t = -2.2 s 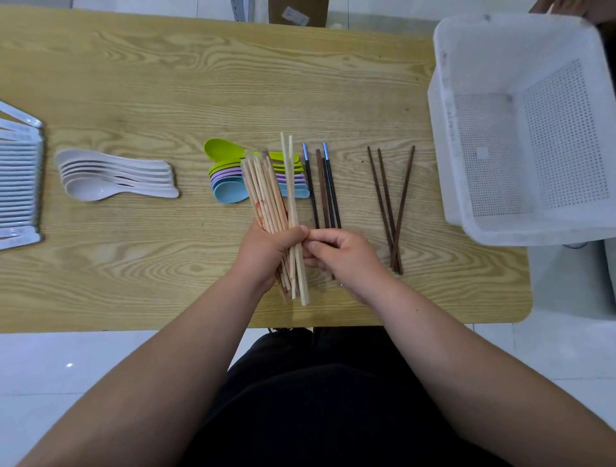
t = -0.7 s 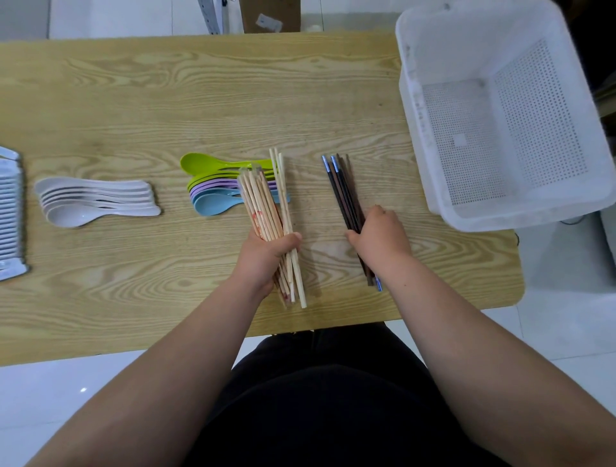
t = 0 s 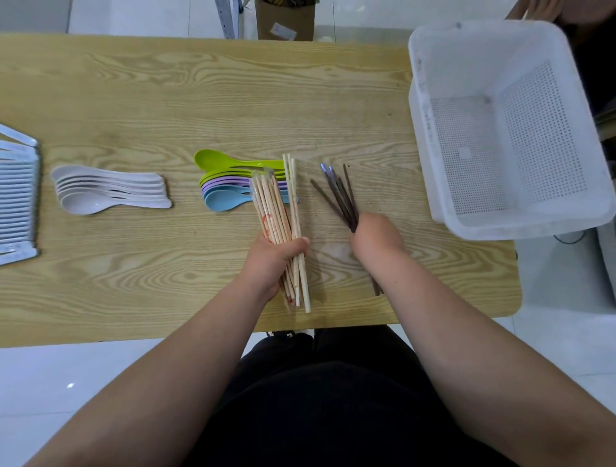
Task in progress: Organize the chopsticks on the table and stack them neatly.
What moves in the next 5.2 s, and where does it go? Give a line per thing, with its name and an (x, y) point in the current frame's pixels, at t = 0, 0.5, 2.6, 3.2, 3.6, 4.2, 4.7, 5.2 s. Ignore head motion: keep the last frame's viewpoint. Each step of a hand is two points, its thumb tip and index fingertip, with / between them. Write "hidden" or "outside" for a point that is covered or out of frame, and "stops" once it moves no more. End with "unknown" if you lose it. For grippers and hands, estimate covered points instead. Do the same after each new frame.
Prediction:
bundle of light wooden chopsticks: (282, 234) (297, 237) (360, 207) (357, 165) (340, 172) (340, 172) (348, 166) (347, 171)
bunch of black and brown chopsticks: (353, 223) (347, 231) (382, 190) (381, 151) (357, 157) (356, 157) (367, 160) (369, 166)
left hand: (307, 242)/(295, 231) (325, 247)/(312, 236) (378, 228)/(368, 202) (380, 208)/(346, 176) (348, 200)/(324, 164) (352, 186)/(337, 156) (352, 181)/(342, 154) (361, 196)/(341, 166)
right hand: (364, 230)/(363, 225) (334, 227)/(333, 229) (344, 216)/(353, 188) (342, 167)/(353, 153) (332, 154)/(343, 140) (361, 176)/(356, 163) (362, 192)/(366, 174) (361, 218)/(369, 183)

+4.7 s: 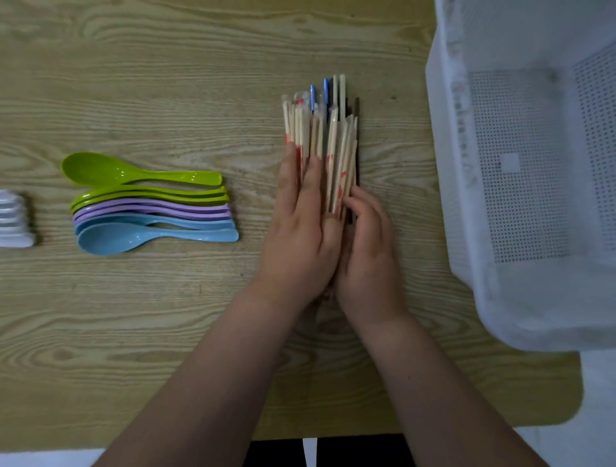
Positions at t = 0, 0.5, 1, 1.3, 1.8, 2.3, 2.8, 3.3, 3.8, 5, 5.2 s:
bundle of light wooden chopsticks: (322, 181) (320, 189) stops
bunch of black and brown chopsticks: (350, 175) (352, 185) (358, 195) stops
left hand: (324, 212)/(311, 164) (334, 240)/(307, 185) (334, 290)/(313, 217) (332, 286)/(322, 221) (330, 296)/(325, 223) outside/(231, 391) outside outside (111, 247)/(67, 145) (137, 217)/(128, 191) (137, 218)/(129, 191)
right hand: (340, 227)/(349, 197) (336, 270)/(353, 211) (346, 294)/(352, 228) (350, 284)/(349, 228) (340, 286)/(355, 223) (294, 434)/(286, 384) outside outside (147, 264)/(164, 211) (186, 200)/(192, 173) (214, 190)/(195, 176)

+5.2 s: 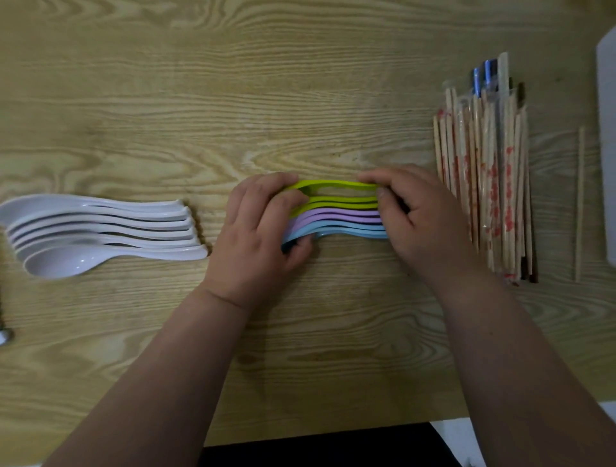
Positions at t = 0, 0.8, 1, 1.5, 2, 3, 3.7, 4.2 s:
stack of green, purple and blue spoons: (332, 211) (322, 210) (324, 203) (320, 203) (318, 204) (327, 211) (329, 216) (339, 219)
left hand: (304, 222)/(294, 194) (294, 225)/(283, 185) (299, 213)/(285, 179) (279, 221)/(281, 174) (291, 214)/(286, 174) (303, 233)/(298, 183) (318, 240)/(305, 180) (336, 254)/(329, 194)
right hand: (384, 190)/(362, 176) (337, 225)/(358, 180) (339, 219)/(357, 172) (330, 217)/(337, 166) (325, 219)/(336, 171) (336, 229)/(351, 173) (336, 239)/(353, 170) (344, 256)/(367, 181)

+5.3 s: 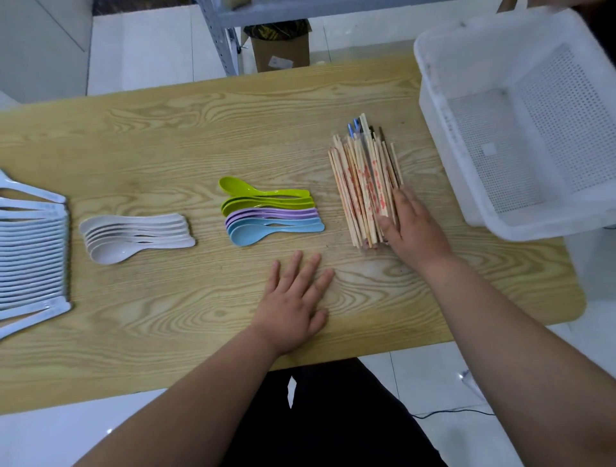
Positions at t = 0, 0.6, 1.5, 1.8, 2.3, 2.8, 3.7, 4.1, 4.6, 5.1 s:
stack of white spoons: (137, 236) (137, 236) (139, 233) (145, 234) (152, 230) (151, 230) (141, 232) stops
left hand: (324, 312)/(326, 271) (257, 322)/(259, 287) (125, 251)/(114, 219) (132, 250)/(129, 223) (143, 241)/(140, 217) (134, 245)/(133, 213) (125, 246)/(114, 211) (63, 295)/(64, 263) outside outside
right hand: (382, 215)/(398, 189) (297, 311)/(284, 278) (160, 245)/(166, 215) (154, 242)/(162, 214) (155, 236)/(166, 213) (161, 241)/(165, 208) (152, 246)/(159, 204) (113, 276)/(102, 250) (45, 330)/(41, 315) (49, 334)/(43, 317)

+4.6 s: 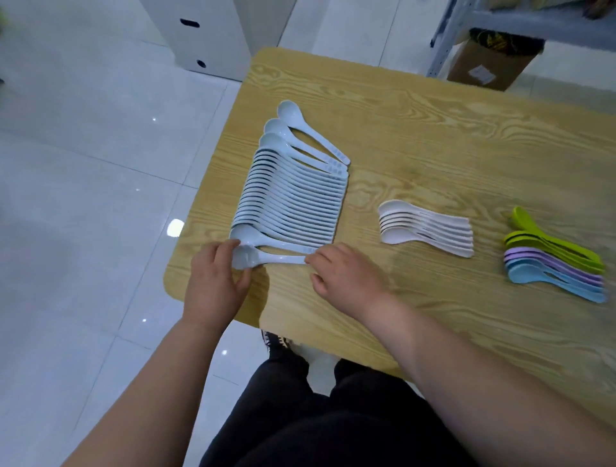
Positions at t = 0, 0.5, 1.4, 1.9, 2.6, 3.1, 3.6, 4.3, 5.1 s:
stack of pale blue spoons: (292, 199) (289, 200) (291, 200) (294, 198) (299, 198) (296, 204) (296, 211) (301, 200) (301, 199)
left hand: (245, 272)/(233, 245) (243, 257)/(235, 251) (249, 237)/(238, 216) (282, 246)/(294, 203) (283, 245)/(295, 202) (283, 247)/(292, 209) (285, 256)/(293, 214) (285, 243)/(297, 204) (282, 241)/(294, 204)
right hand: (318, 276)/(316, 261) (306, 277)/(308, 260) (301, 258)/(308, 247) (298, 253)/(307, 241) (308, 146)/(299, 142) (303, 169)/(299, 149) (296, 174)/(296, 153) (302, 164)/(309, 152) (302, 169)/(312, 143)

